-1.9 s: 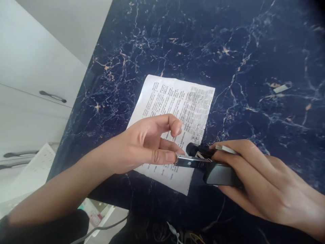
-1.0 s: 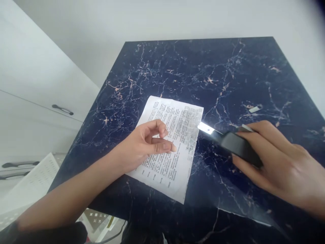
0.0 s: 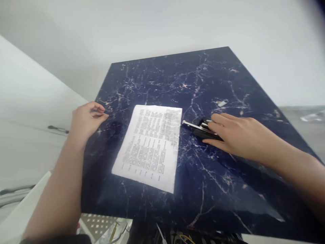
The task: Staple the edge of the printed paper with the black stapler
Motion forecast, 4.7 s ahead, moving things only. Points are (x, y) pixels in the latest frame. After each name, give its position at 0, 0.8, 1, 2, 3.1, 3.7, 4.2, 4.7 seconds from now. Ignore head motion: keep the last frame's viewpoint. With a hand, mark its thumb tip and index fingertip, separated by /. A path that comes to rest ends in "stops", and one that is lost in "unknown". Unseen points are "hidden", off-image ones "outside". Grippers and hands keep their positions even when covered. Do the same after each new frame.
black stapler with orange button: (206, 132) (210, 132) (210, 131) (210, 131) (220, 132) (215, 138) (225, 154) (225, 154)
printed paper sheets: (150, 144) (150, 144) (150, 144) (150, 144) (156, 138) (159, 139) (162, 142) (162, 142)
left hand: (113, 117)/(107, 113) (89, 122)/(82, 117) (91, 119)/(82, 116) (100, 121)/(99, 115) (141, 145)/(147, 126) (145, 147)/(151, 128) (148, 149)/(154, 130) (164, 137)/(166, 130)
right hand: (209, 138)/(216, 132) (209, 138)/(220, 135) (209, 139)/(219, 135) (210, 138)/(219, 136) (215, 125)/(229, 123) (218, 144)/(223, 141) (246, 155)/(255, 161) (207, 120)/(200, 119)

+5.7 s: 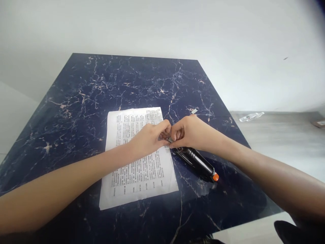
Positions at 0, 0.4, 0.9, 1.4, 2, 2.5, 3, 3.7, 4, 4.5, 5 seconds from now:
black stapler with orange button: (197, 163) (197, 163) (197, 163) (201, 159) (200, 152) (199, 151) (199, 151) (201, 152) (198, 156) (196, 152) (199, 161)
longer strip of staples: (170, 140) (171, 143) (174, 145) (178, 139) (181, 143) (180, 143) (181, 143) (181, 146) (180, 149) hidden hidden
left hand: (170, 143)/(168, 137) (171, 145)/(172, 145) (173, 147)/(179, 146) (174, 140)/(181, 139) (174, 145)/(182, 146) (174, 144)/(181, 145) (175, 145)/(182, 147) (174, 147)/(182, 150) (168, 148)/(182, 152) (181, 149)/(186, 143) (188, 153)/(191, 154)
right hand: (172, 146)/(178, 145) (174, 146)/(178, 145) (180, 141)/(184, 145) (194, 162)/(193, 160) (196, 158)/(190, 155) (193, 157)/(188, 155) (195, 157)/(190, 156) (195, 159)/(189, 156) (196, 161)/(191, 156) (193, 155)/(188, 152) (195, 165)/(189, 163)

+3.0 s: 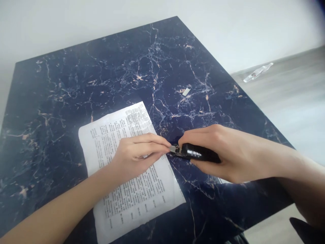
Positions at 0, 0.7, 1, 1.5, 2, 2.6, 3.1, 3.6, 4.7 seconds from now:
black stapler with orange button: (200, 153) (202, 155) (201, 157) (197, 158) (203, 175) (195, 149) (192, 149) (191, 149) (177, 151)
printed paper sheets: (129, 168) (129, 168) (129, 168) (129, 168) (129, 168) (133, 159) (133, 165) (128, 173) (141, 171)
left hand: (167, 152)/(175, 155) (166, 154)/(176, 157) (160, 157)/(177, 160) (175, 156)/(179, 150) (184, 165)/(188, 166) (101, 144)/(83, 140) (93, 144)/(90, 136) (88, 143)/(92, 135) (104, 148)/(107, 141)
right hand: (197, 162)/(189, 162) (196, 166)/(187, 162) (199, 164)/(192, 158) (193, 160)/(186, 157) (198, 175)/(189, 174) (197, 150)/(182, 144) (190, 152)/(175, 139) (200, 150)/(176, 142) (184, 153)/(164, 144)

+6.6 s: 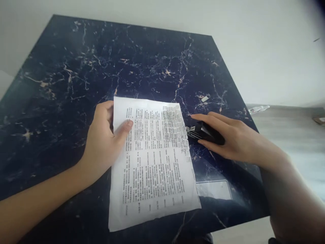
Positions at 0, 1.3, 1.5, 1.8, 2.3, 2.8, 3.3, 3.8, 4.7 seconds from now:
black stapler with orange button: (206, 133) (139, 163) (167, 171) (221, 165) (214, 164) (135, 149) (79, 152) (145, 144) (151, 144)
printed paper sheets: (151, 159) (148, 161) (171, 170) (226, 164) (212, 154) (138, 140) (84, 143) (146, 138) (147, 138)
left hand: (131, 122)/(122, 106) (126, 123)/(135, 113) (125, 121)/(133, 112) (126, 120)/(132, 115) (112, 112)/(123, 110) outside outside outside/(4, 86) (126, 126)/(134, 117)
right hand: (203, 139)/(193, 117) (147, 177)/(135, 170) (176, 185)/(159, 164) (221, 177)/(214, 150) (193, 120)/(191, 96) (107, 112)/(116, 88) (43, 119)/(36, 98) (134, 129)/(116, 118) (169, 151)/(159, 133)

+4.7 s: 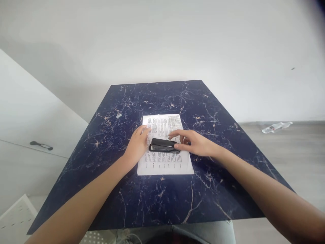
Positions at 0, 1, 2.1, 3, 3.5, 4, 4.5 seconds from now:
black stapler with orange button: (165, 146) (163, 145) (176, 130) (167, 142) stops
short strip of staples: (119, 115) (119, 115) (119, 115) (119, 115) (119, 115) (122, 122) (135, 122)
longer strip of staples: hidden hidden (138, 128) (173, 152) (191, 119) (196, 120) (195, 118)
left hand: (149, 137)/(154, 131) (133, 120)/(148, 123) (140, 128)/(141, 121) (164, 156)/(170, 154) (117, 117)/(119, 121) (123, 124)/(122, 121) (134, 124)/(137, 122)
right hand: (175, 147)/(169, 138) (177, 144)/(167, 139) (177, 136)/(179, 136) (171, 157)/(167, 152) (191, 121)/(194, 122) (202, 116)/(201, 117) (197, 119)/(195, 117)

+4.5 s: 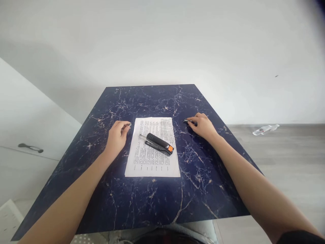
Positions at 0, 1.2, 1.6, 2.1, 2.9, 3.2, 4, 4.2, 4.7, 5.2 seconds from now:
black stapler with orange button: (159, 144) (159, 143) (160, 143) (162, 142) (162, 143) (162, 143) (161, 147) (159, 146) (158, 151) (187, 125)
short strip of staples: (129, 125) (143, 136) (146, 140) (148, 141) hidden hidden hidden hidden hidden hidden
left hand: (128, 127)/(130, 125) (141, 136)/(144, 134) (144, 141)/(147, 141) (145, 144)/(148, 145) (145, 144)/(147, 144) (144, 144)/(146, 145) (143, 146)/(145, 144) (145, 144)/(147, 140) (147, 147)/(147, 144) (138, 138)/(131, 135)
right hand: (189, 122)/(187, 120) (157, 152)/(156, 136) (162, 147)/(158, 140) (163, 147)/(159, 141) (163, 147)/(159, 141) (163, 147)/(159, 141) (163, 148)/(160, 144) (159, 150)/(157, 143) (160, 155)/(157, 149) (186, 127)/(185, 121)

